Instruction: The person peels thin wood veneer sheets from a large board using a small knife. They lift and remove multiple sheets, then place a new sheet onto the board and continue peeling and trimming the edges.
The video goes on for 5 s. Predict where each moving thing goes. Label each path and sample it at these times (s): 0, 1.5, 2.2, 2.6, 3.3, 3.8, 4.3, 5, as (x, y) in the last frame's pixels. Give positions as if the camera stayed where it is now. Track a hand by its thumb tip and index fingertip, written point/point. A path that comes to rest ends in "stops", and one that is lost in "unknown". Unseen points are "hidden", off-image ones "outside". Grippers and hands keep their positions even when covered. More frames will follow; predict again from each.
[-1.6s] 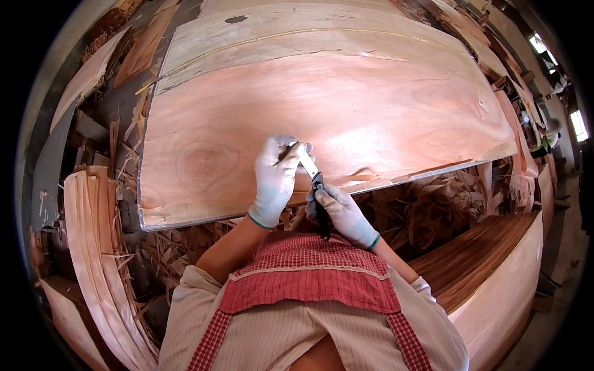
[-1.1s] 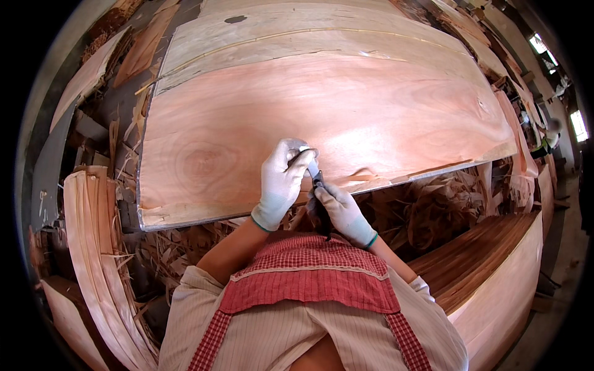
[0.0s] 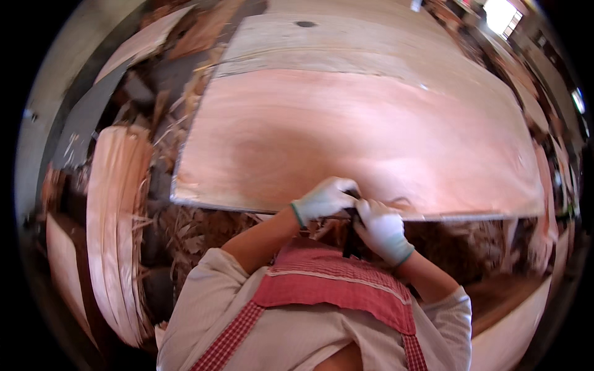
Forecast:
small black-handled knife: (354, 211) (347, 192) (334, 195) (339, 193) (229, 113) (263, 116) (374, 121) (444, 134)
large pink veneer sheet: (357, 144) (341, 141) (313, 104) (288, 102) (296, 113) (388, 187) stops
left hand: (358, 203)/(358, 200) (252, 175)/(243, 173) (279, 121)/(276, 114) (207, 152)/(201, 145) (210, 123)/(202, 120) (202, 127)/(196, 124) (303, 114)/(301, 104) (429, 135)/(424, 124)
right hand: (358, 217)/(362, 208) (341, 199)/(339, 200) (332, 200)/(336, 196) (338, 198)/(345, 198) (232, 115)/(237, 114) (266, 116)/(270, 116) (372, 122)/(373, 123) (447, 137)/(446, 137)

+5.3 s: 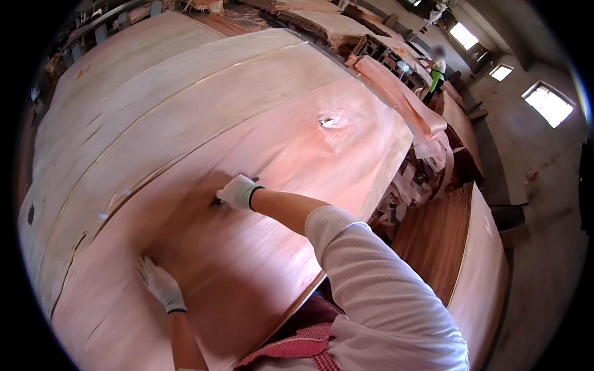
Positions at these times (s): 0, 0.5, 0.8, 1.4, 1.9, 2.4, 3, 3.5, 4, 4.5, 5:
small black-handled knife: (221, 199) (264, 168) (367, 142) (349, 179) (207, 339) outside hidden hidden outside (185, 352) (247, 285)
left hand: (165, 259)/(152, 250) (249, 181)/(238, 171) (253, 178)/(243, 168) (252, 207)/(237, 195) outside unknown
right hand: (219, 204)/(220, 202) (274, 164)/(274, 164) (364, 140)/(364, 138) (345, 178)/(337, 164) (212, 344)/(210, 341) outside unknown

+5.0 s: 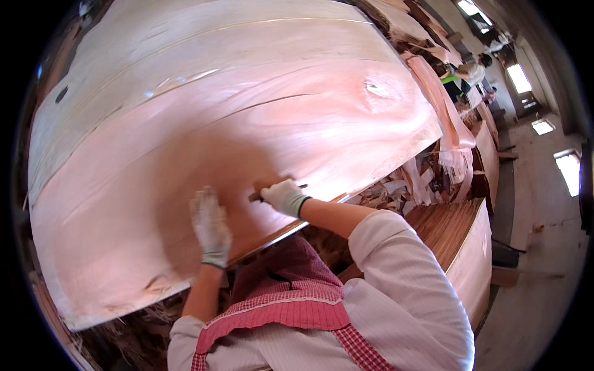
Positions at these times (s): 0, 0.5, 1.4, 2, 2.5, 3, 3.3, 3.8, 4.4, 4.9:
small black-handled knife: (260, 196) (319, 168) (421, 138) (424, 132) (435, 69) (413, 51) (397, 68) (365, 54) (432, 116) (419, 129)
large pink veneer sheet: (237, 167) (237, 167) (317, 136) (317, 121) (338, 108) (331, 115) (331, 104) (320, 106) (331, 124) (322, 128)
left hand: (215, 211)/(205, 193) (299, 159)/(295, 146) (293, 162)/(285, 153) (281, 168)/(275, 154) (295, 157)/(289, 148) (299, 148)/(292, 147) (298, 150)/(291, 144) (300, 150)/(292, 142) (303, 152)/(294, 144) (334, 149)/(321, 143)
right hand: (267, 199)/(270, 197) (329, 165)/(328, 165) (417, 130)/(417, 135) (421, 127)/(420, 130) (432, 64)/(430, 68) (410, 48)/(405, 49) (394, 72)/(391, 69) (366, 55)/(368, 56) (428, 110)/(427, 106) (413, 125)/(413, 123)

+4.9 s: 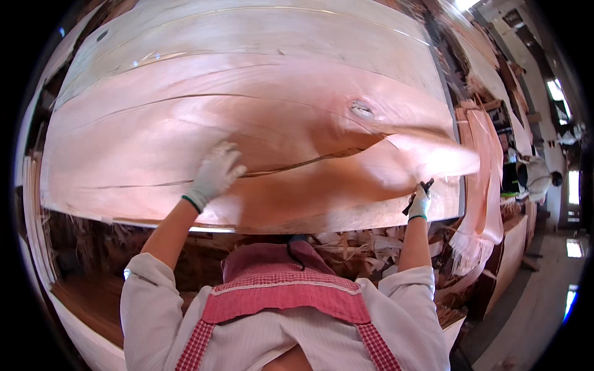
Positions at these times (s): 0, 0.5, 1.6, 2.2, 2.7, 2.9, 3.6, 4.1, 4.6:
small black-handled knife: (422, 191) (413, 181) (354, 164) (376, 171) (373, 169) (360, 168) (306, 174) (278, 188) (402, 185)
large pink veneer sheet: (260, 139) (264, 135) (254, 137) (245, 141) (246, 133) (246, 134) (233, 141) (250, 143) (250, 143)
left hand: (242, 169)/(236, 156) (253, 180)/(247, 178) (261, 177)/(261, 165) (246, 184)/(236, 172) (229, 177)/(225, 176) (229, 176)/(225, 174) (246, 174)/(241, 168) (240, 177)/(236, 161) (268, 178)/(269, 160)
right hand: (417, 182)/(419, 180) (407, 180)/(409, 178) (352, 168)/(356, 166) (371, 175)/(369, 172) (369, 173)/(371, 172) (355, 173)/(354, 173) (307, 181)/(313, 176) (278, 192)/(284, 189) (404, 192)/(403, 189)

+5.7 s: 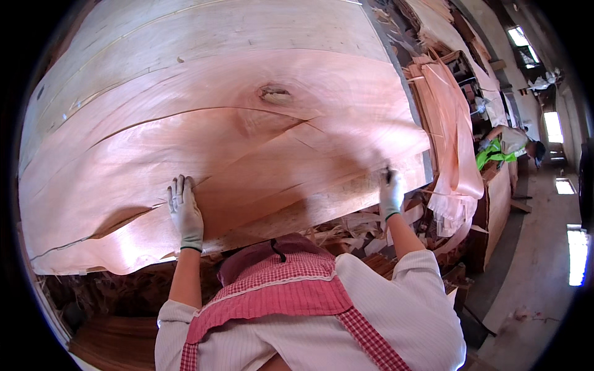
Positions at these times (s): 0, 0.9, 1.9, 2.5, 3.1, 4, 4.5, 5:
small black-handled knife: (388, 175) (355, 181) (407, 68) (359, 9) (266, 183) (263, 180) (261, 185) (265, 190)
large pink veneer sheet: (204, 153) (216, 152) (203, 150) (187, 146) (148, 163) (107, 174) (121, 167) (106, 162)
left hand: (191, 196)/(189, 178) (190, 192)/(188, 176) (190, 195)/(188, 180) (192, 193)/(187, 178) (198, 187)/(192, 173) (120, 219)/(121, 215) (89, 24)/(93, 7) (135, 175)/(131, 158)
right hand: (383, 174)/(389, 170) (357, 186)/(362, 182) (409, 48)/(409, 52) outside (267, 188)/(269, 187) (261, 190)/(267, 191) (259, 193)/(262, 191) (264, 197)/(264, 191)

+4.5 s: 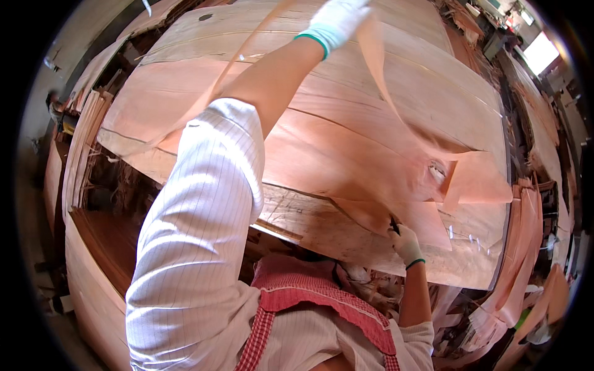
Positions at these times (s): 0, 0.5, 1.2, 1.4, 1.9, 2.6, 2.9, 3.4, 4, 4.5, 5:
small black-handled knife: (394, 227) (396, 232) (401, 211) (335, 195) (260, 206) (196, 125) (166, 76) (172, 62) (182, 16) (171, 81) (140, 145)
large pink veneer sheet: (306, 144) (285, 128) (214, 116) (195, 106) (267, 120) (267, 120) (267, 120) (162, 104) (162, 97) (160, 106) (152, 106)
left hand: (361, 18)/(366, 7) (307, 157)/(311, 143) (198, 143)/(190, 131) (199, 136)/(199, 130) (168, 56)/(165, 46) (112, 138)/(112, 134) (116, 125)/(117, 122) (121, 119)/(121, 115) (121, 119)/(121, 116) (121, 118)/(122, 115) (112, 147)/(112, 148)
right hand: (392, 232)/(391, 231) (394, 236)/(393, 232) (396, 203)/(395, 211) (327, 187)/(329, 193) (252, 202)/(256, 204) (190, 130)/(193, 128) (162, 80)/(167, 78) (170, 63)/(174, 59) (179, 20)/(184, 16) (168, 82)/(173, 82) (136, 146)/(143, 146)

